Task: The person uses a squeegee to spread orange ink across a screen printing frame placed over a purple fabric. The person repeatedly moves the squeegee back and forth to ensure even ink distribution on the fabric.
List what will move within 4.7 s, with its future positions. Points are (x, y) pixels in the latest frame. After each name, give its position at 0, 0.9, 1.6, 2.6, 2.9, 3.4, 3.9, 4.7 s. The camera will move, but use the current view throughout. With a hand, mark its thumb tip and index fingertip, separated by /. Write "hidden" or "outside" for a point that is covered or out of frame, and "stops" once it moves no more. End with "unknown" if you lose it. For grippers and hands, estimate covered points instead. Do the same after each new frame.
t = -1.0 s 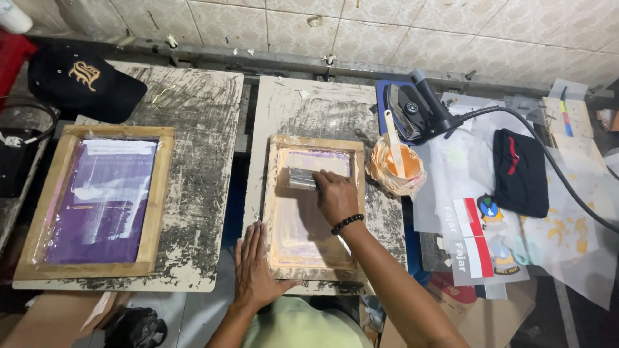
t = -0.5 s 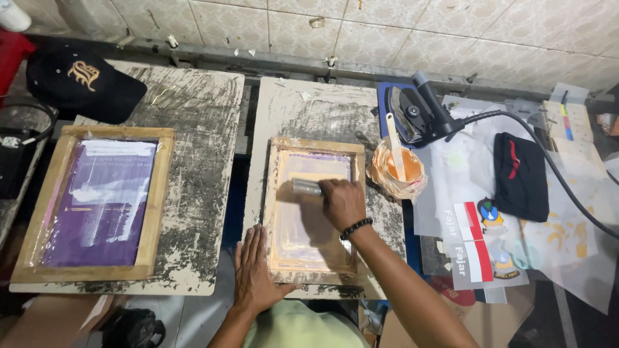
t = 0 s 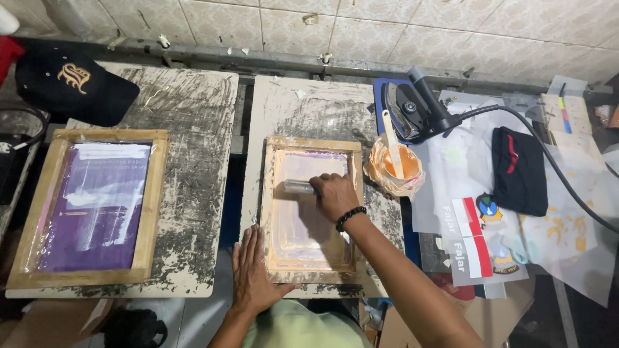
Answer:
metal-handled squeegee: (310, 188) (311, 191) (315, 176) (313, 180) (311, 216) (310, 172) (302, 253) (350, 219)
right hand: (322, 189)/(313, 188) (315, 202)/(310, 185) (324, 181)/(318, 178) (320, 183)/(313, 174) (320, 215)/(314, 215) (323, 178)/(315, 178) (312, 260)/(301, 244) (350, 219)/(364, 211)

